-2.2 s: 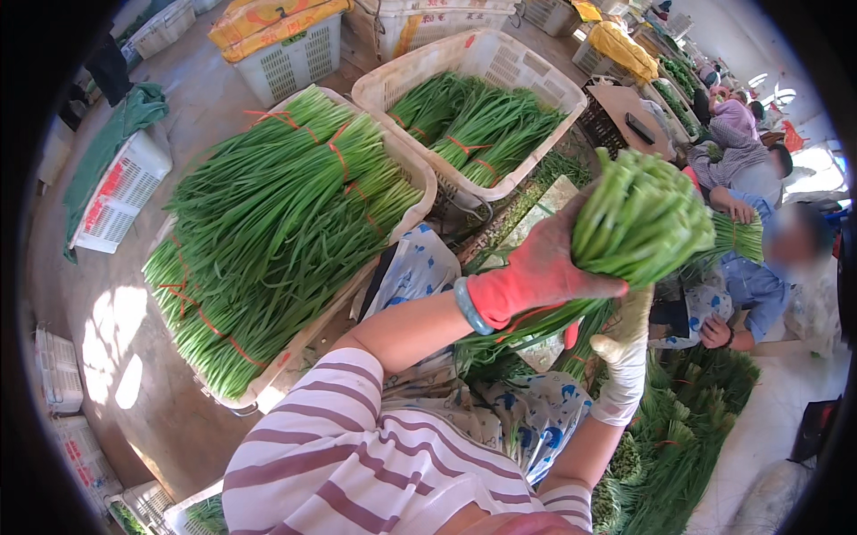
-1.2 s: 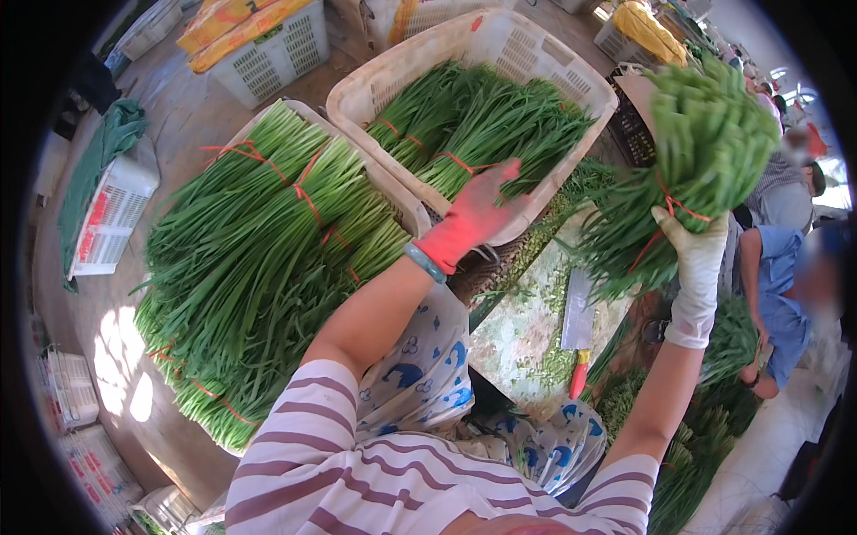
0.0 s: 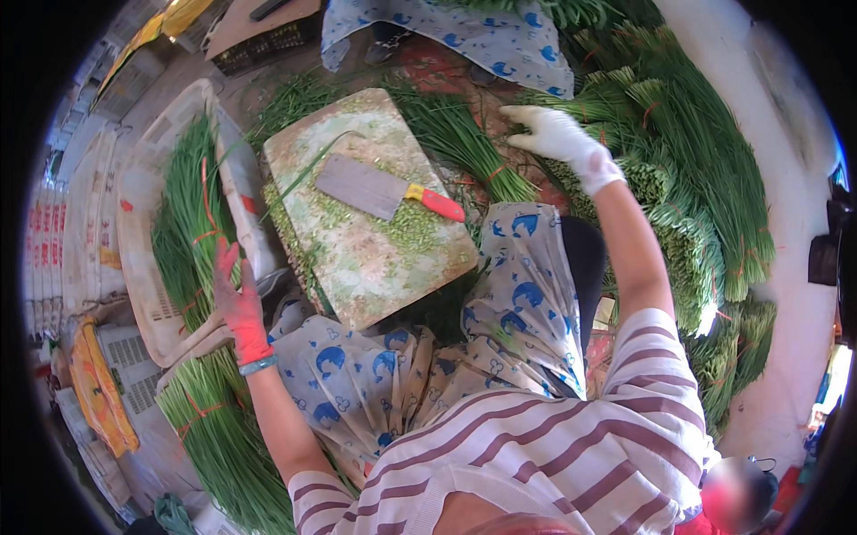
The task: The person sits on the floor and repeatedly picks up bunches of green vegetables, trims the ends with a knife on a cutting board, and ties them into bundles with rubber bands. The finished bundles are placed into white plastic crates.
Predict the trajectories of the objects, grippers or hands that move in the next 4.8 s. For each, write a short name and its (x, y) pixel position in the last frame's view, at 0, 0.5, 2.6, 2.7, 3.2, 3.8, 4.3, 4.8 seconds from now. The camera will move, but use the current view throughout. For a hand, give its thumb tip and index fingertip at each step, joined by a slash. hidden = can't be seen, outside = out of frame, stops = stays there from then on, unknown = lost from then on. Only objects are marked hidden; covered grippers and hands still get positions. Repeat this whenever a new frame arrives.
tied bundle of green chives: (462, 144) (461, 157) (275, 293) (279, 298) (276, 309) (276, 298) (305, 201) (395, 267)
cleaver with red handle: (382, 191) (382, 191) (423, 237) (416, 251) (389, 242) (385, 192) (395, 190) (395, 190)
left hand: (246, 262)/(226, 242) (345, 281)/(310, 260) (375, 270)/(332, 200) (379, 267)/(342, 208) (374, 262)/(346, 226) (376, 256)/(345, 203) (390, 298)/(137, 151) (320, 368)/(310, 257)
right hand: (505, 143)/(499, 112) (487, 203)/(513, 157) (445, 273)/(441, 247) (442, 287)/(433, 255) (420, 272)/(414, 261) (393, 208)/(397, 188) (315, 280)/(304, 181) (400, 282)/(351, 205)

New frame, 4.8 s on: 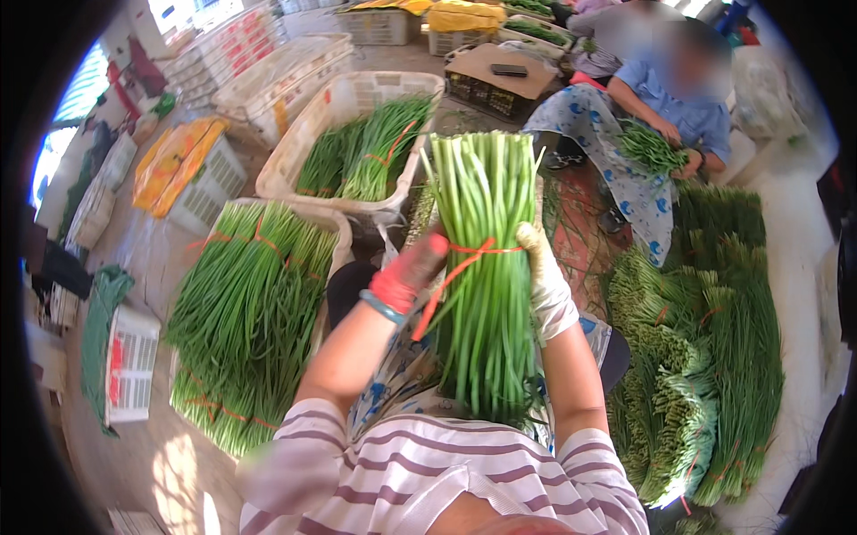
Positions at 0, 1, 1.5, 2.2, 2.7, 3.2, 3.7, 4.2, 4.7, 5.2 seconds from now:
tied bundle of green chives: (485, 267) (514, 266) (548, 230) (391, 164) (267, 306) (271, 287) (271, 294) stops
tied bundle of green chives: hidden hidden hidden hidden hidden (564, 258) (564, 258) (564, 258) (560, 275) (577, 215)
left hand: (427, 243)/(456, 209) (481, 248)/(461, 193) (416, 200)/(420, 175) (421, 219)/(324, 95) (228, 279)/(212, 235) (297, 267)/(282, 224) (288, 266)/(276, 219) (267, 295)/(243, 259) (285, 258)/(262, 228) (540, 252)/(542, 252)
right hand: (513, 228)/(506, 194) (532, 267)/(520, 239) (609, 184)/(572, 171) (439, 89)/(422, 82) (284, 257)/(305, 259) (286, 267)/(291, 280) (284, 267)/(303, 252) (577, 289)/(609, 292) (554, 318)/(579, 306) (578, 282)/(593, 253)

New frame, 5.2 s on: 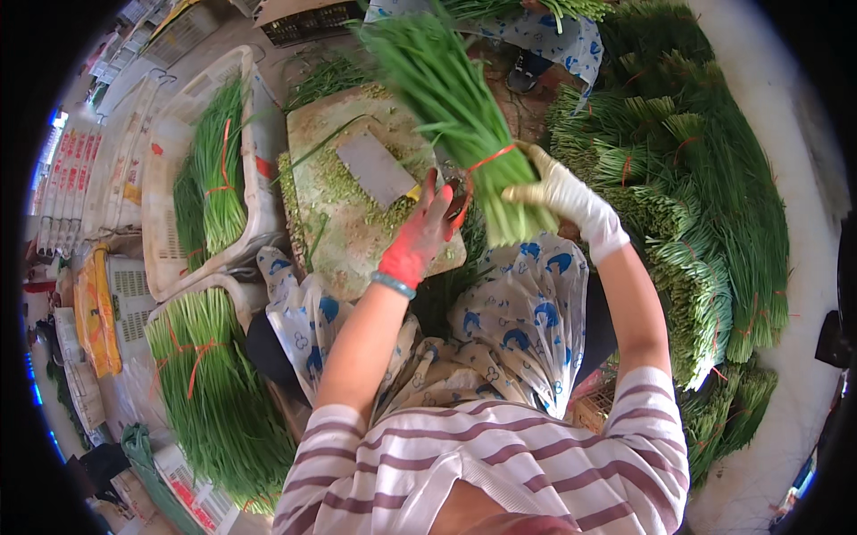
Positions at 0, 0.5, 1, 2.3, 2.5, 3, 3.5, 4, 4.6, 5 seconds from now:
tied bundle of green chives: (462, 120) (293, 240) (237, 224) (282, 278) (268, 261) (300, 247) (288, 251) stops
cleaver with red handle: (388, 177) (388, 177) (388, 177) (372, 163) (385, 169) (384, 198) (421, 231) (384, 228) (381, 209) (374, 167)
left hand: (432, 193)/(445, 175) (281, 283)/(335, 215) (217, 261)/(257, 211) (299, 334)/(258, 213) (298, 283)/(267, 176) (331, 258)/(317, 174) (366, 246)/(331, 175) (368, 243)/(344, 199) (371, 243)/(350, 205) (335, 265)/(316, 193)
right hand: (504, 203)/(511, 146) (405, 310)/(384, 301) (535, 382)/(516, 356) (345, 196)/(343, 181) (395, 185)/(410, 166) (410, 225)/(399, 195) (437, 279)/(439, 242) (413, 264)/(400, 239) (400, 243)/(400, 243) (414, 189)/(424, 184)

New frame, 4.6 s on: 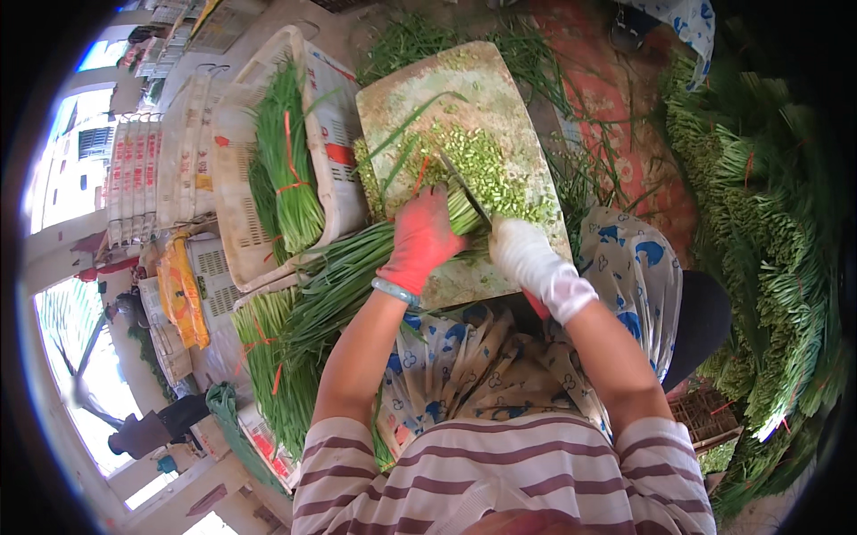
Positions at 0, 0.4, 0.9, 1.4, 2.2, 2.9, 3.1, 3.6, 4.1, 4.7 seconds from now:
tied bundle of green chives: (375, 254) (370, 253) (380, 278) (374, 363) (415, 337) (421, 218) (434, 222) (263, 270) (130, 389) (156, 455)
cleaver with red handle: (475, 203) (468, 161) stops
left hand: (466, 238)/(441, 196) (425, 265)/(400, 183) (434, 300)/(383, 217) (391, 478)/(132, 366) (404, 475)/(321, 250) (396, 248)/(433, 221) (400, 248)/(447, 228) (217, 315)/(277, 255) (97, 431)/(104, 383) (158, 516)/(165, 451)
right hand: (498, 240)/(498, 237) (513, 184)/(525, 175) (457, 251)/(448, 234) (500, 288)/(420, 87) (433, 146)/(351, 99) (515, 269)/(493, 260) (530, 290)/(515, 285) (656, 292)/(652, 254) (608, 514)/(612, 478) (729, 150)/(709, 133)

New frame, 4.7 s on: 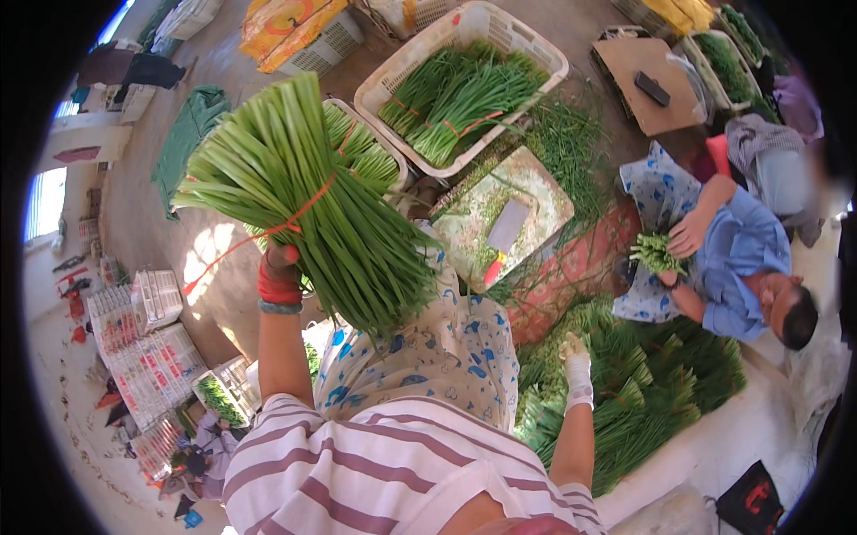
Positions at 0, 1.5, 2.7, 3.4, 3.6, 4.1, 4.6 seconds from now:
tied bundle of green chives: (315, 221) (427, 48) (482, 72) hidden hidden hidden hidden
left hand: (282, 253)/(304, 213) (430, 44)/(431, 39) (461, 75)/(461, 77) (389, 77)/(388, 81) (399, 59)/(394, 62) (502, 155)/(515, 136) (468, 299)/(494, 285)
right hand: (562, 344)/(567, 334) (452, 117)/(460, 115) (447, 107)/(454, 102) (421, 304)/(422, 301) (407, 304)/(408, 304) (436, 313)/(441, 302) (524, 447)/(533, 451)

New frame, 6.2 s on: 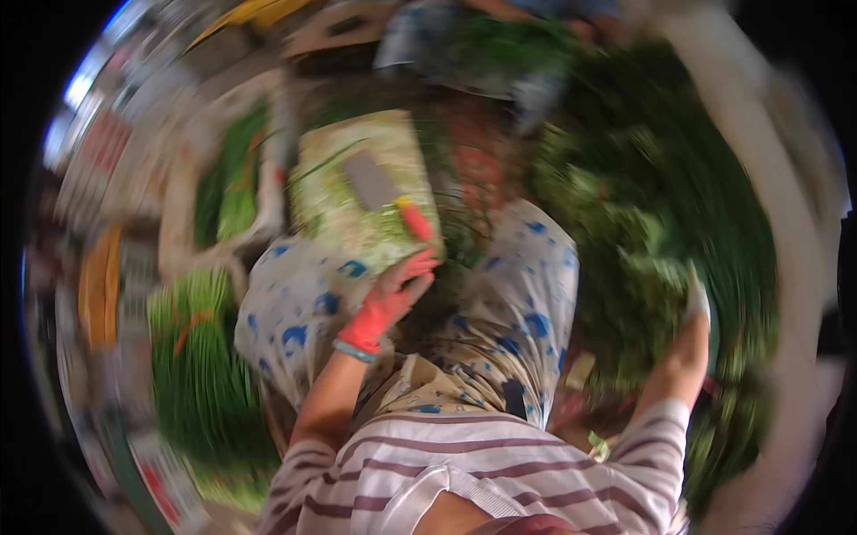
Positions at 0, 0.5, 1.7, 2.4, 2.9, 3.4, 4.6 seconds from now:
tied bundle of green chives: hidden hidden (320, 346) (297, 352) (297, 355) (345, 341) (313, 351)
left hand: (425, 282)/(424, 253) (450, 296)/(448, 276) (330, 372)/(300, 315) (284, 351)/(271, 330) (286, 358)/(279, 336) (269, 369)/(231, 312) (314, 338)/(255, 300)
right hand: (684, 250)/(681, 262) (662, 209)/(678, 199) (330, 315)/(327, 305) (421, 279)/(431, 252) (304, 294)/(309, 304) (379, 311)/(359, 310) (294, 342)/(284, 325)

